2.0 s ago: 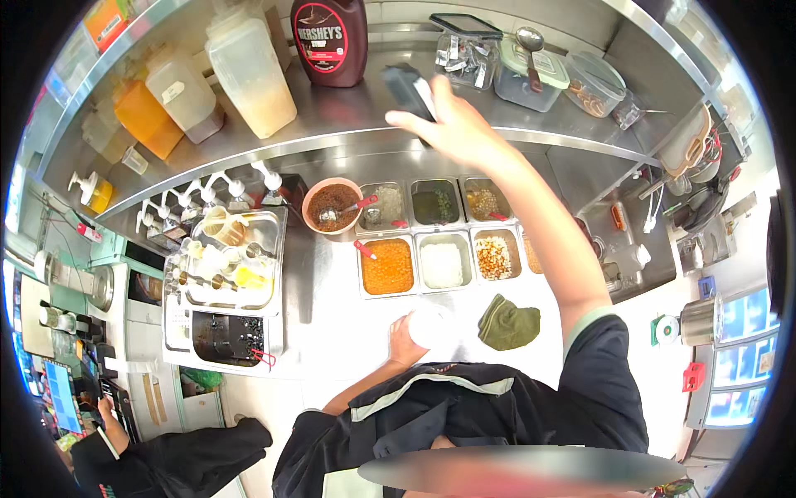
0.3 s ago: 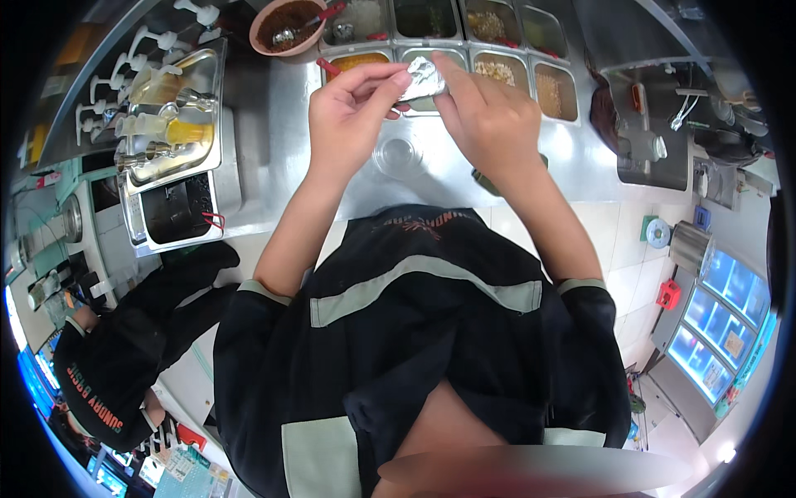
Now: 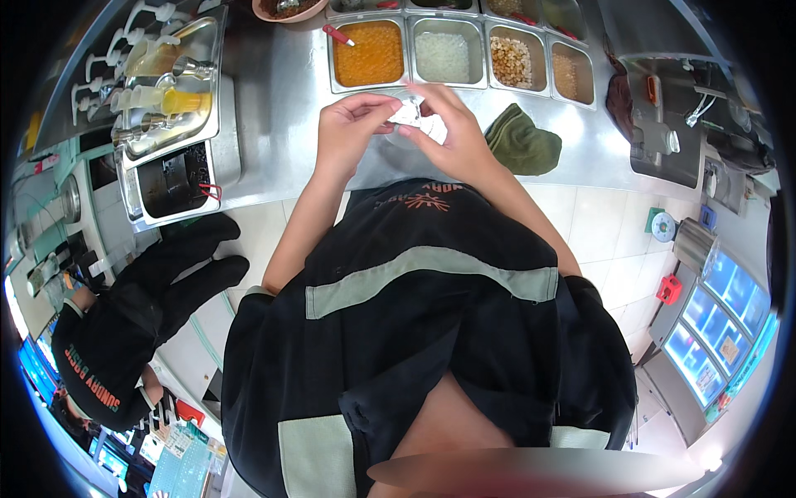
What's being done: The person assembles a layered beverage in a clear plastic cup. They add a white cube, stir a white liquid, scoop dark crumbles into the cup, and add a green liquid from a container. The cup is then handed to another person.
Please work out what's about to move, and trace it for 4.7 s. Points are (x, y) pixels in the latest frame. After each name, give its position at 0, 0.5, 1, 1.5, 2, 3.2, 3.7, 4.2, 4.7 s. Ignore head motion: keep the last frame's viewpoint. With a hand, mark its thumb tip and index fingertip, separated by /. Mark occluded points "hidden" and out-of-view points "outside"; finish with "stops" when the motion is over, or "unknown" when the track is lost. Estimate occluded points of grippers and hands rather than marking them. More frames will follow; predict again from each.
silver foil wrapper: (410, 116) (392, 117) (370, 129) (354, 123) (338, 118) (363, 116) (375, 105) (377, 85) (380, 64)
left hand: (392, 102)/(393, 94) (391, 108)/(396, 100) (387, 141)/(380, 127) (360, 132)/(357, 122) (338, 123)/(332, 109) (343, 144)/(341, 137) (357, 124)/(366, 122) (359, 124)/(366, 118) (323, 93)/(331, 85)
right hand: (406, 126)/(410, 82) (410, 127)/(418, 109) (390, 128)/(387, 116) (377, 120)/(377, 117) (363, 111)/(356, 112) (377, 64)/(372, 71) (376, 60)/(372, 63) (379, 62)/(376, 62) (437, 47)/(430, 47)

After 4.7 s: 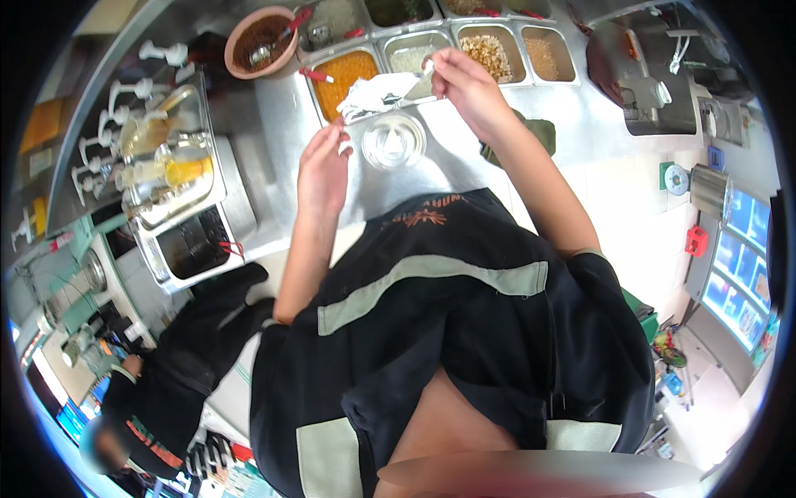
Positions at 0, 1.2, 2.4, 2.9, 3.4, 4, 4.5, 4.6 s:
clear plastic cup: (393, 141) (393, 141) (393, 141) (393, 141) (393, 141) (395, 130) (316, 39) (296, 11)
silver foil wrapper: (383, 92) (376, 142) hidden hidden hidden hidden hidden hidden
white cheese wedge: (392, 143) hidden hidden hidden hidden (393, 128) (200, 19) (163, 3)
long metal spoon: hidden hidden hidden hidden hidden (441, 93) (423, 41) (424, 8)
left hand: (335, 134)/(340, 124) (403, 144)/(360, 142) unknown

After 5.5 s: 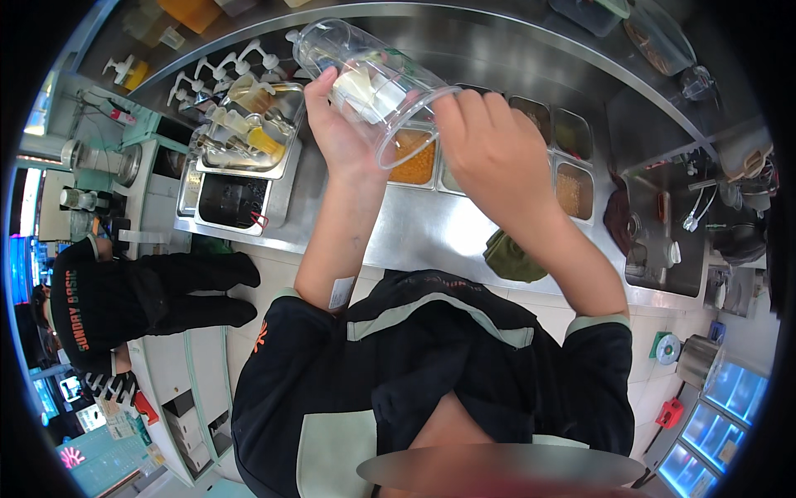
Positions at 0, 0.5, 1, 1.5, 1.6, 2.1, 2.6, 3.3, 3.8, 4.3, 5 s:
clear plastic cup: (371, 90) (355, 102) (341, 95) (314, 91) (319, 90) (346, 98) (357, 108) (372, 132) (364, 116) stops
white cheese wedge: (354, 87) (353, 104) (351, 92) (325, 89) (332, 86) (357, 97) (373, 109) (370, 137) (379, 101) (379, 103) (389, 110)
long metal spoon: (417, 100) (397, 111) (413, 103) (403, 133) (398, 113) (392, 104) (411, 110) (415, 154) (428, 126) (424, 150) (414, 152)
left hand: (323, 70)/(363, 57) (298, 80)/(344, 67) (282, 80)/(333, 59) (270, 89)/(299, 69) (271, 87)/(303, 69) (297, 80)/(327, 79) (302, 87)/(342, 81) (322, 98)/(369, 91) (324, 91)/(347, 84) (321, 92)/(348, 84) (325, 93)/(354, 87)
right hand: (458, 127)/(459, 110) (457, 139)/(449, 123) (471, 148)/(460, 120) (467, 189)/(448, 146) (469, 168)/(448, 130) (450, 137)/(448, 124) (483, 148)/(453, 112) (483, 206)/(451, 173) (468, 171)/(451, 139) (489, 202)/(454, 159) (472, 199)/(439, 159)

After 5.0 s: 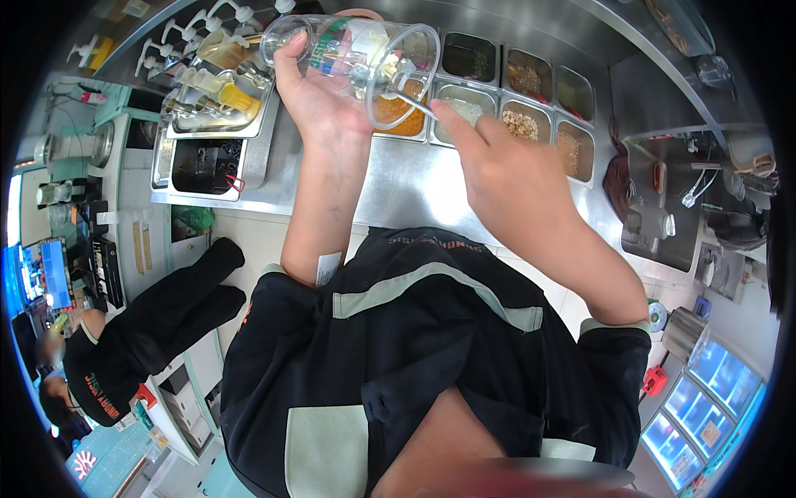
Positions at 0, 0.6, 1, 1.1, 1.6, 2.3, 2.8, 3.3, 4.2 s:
clear plastic cup: (356, 62) (373, 63) (369, 71) (362, 70) (370, 82) (356, 80) (358, 88) (363, 95) (357, 100)
white cheese wedge: (379, 52) (394, 64) hidden hidden hidden hidden hidden hidden hidden
long metal spoon: (412, 101) (408, 101) (401, 100) (401, 115) (422, 95) (394, 118) (395, 111) (384, 105) (388, 110)
left hand: (301, 35)/(337, 28) (308, 44)/(361, 24) (308, 55)/(365, 32) (295, 56)/(351, 31) (310, 54)/(345, 42) (302, 63)/(345, 34) (316, 61)/(343, 51) (328, 67)/(359, 61) (317, 76)/(346, 69)
right hand: (479, 158)/(442, 110) (436, 138)/(419, 106) (439, 123)/(412, 108) (433, 138)/(416, 115) (474, 148)/(444, 102) (424, 141)/(411, 124) (435, 152)/(422, 128) (414, 149)/(411, 131) (409, 129)/(404, 119)

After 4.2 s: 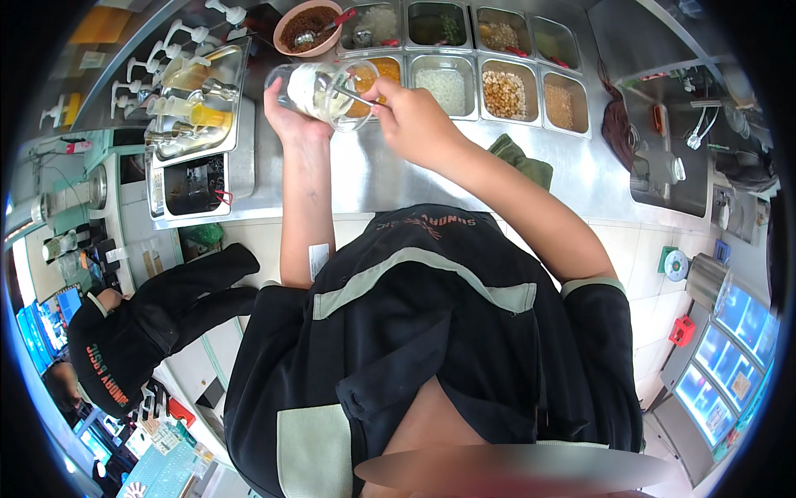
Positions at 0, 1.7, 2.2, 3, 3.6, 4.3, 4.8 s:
clear plastic cup: (323, 91) (320, 92) (313, 80) (302, 81) (320, 83) (330, 90) (332, 97)
long metal spoon: (351, 95) (367, 87) (354, 88) (335, 89) (349, 94) (344, 103) (341, 109)
left hand: (276, 77)/(306, 63) (273, 71)/(299, 60) (274, 65)/(299, 55) (253, 83)/(284, 67) (275, 71)/(302, 60) (290, 73)/(317, 65) (295, 84)/(330, 73)
right hand: (376, 109)/(370, 100) (411, 126)/(391, 106) (357, 113)/(348, 100) (371, 116)/(362, 101) (401, 128)/(390, 110) (381, 122)/(370, 108) (383, 135)/(374, 124)

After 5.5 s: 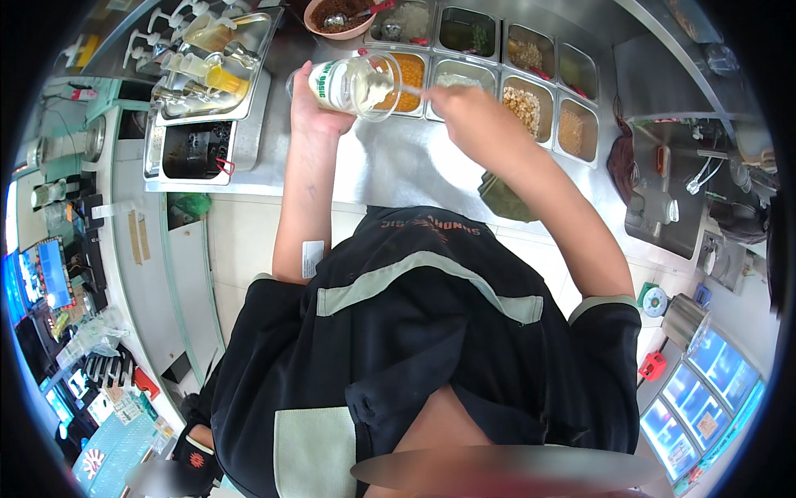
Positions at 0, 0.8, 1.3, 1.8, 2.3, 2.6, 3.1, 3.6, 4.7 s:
clear plastic cup: (351, 86) (312, 72) (367, 49) (350, 53) (385, 121) (405, 160) (427, 165) (421, 171) (514, 134)
long metal spoon: (408, 91) (485, 108) (456, 95) (444, 104) hidden hidden hidden hidden hidden
left hand: (309, 66)/(346, 56) (310, 50)/(344, 40) (301, 30)/(346, 12) (286, 37)/(324, 13) (349, 97)/(382, 95) (389, 150)/(408, 153) (407, 155)/(428, 158) (404, 160)/(429, 163) unknown
right hand: (452, 117)/(428, 100) (554, 151)/(544, 131) (496, 138)/(492, 116) (492, 155)/(488, 136) unknown

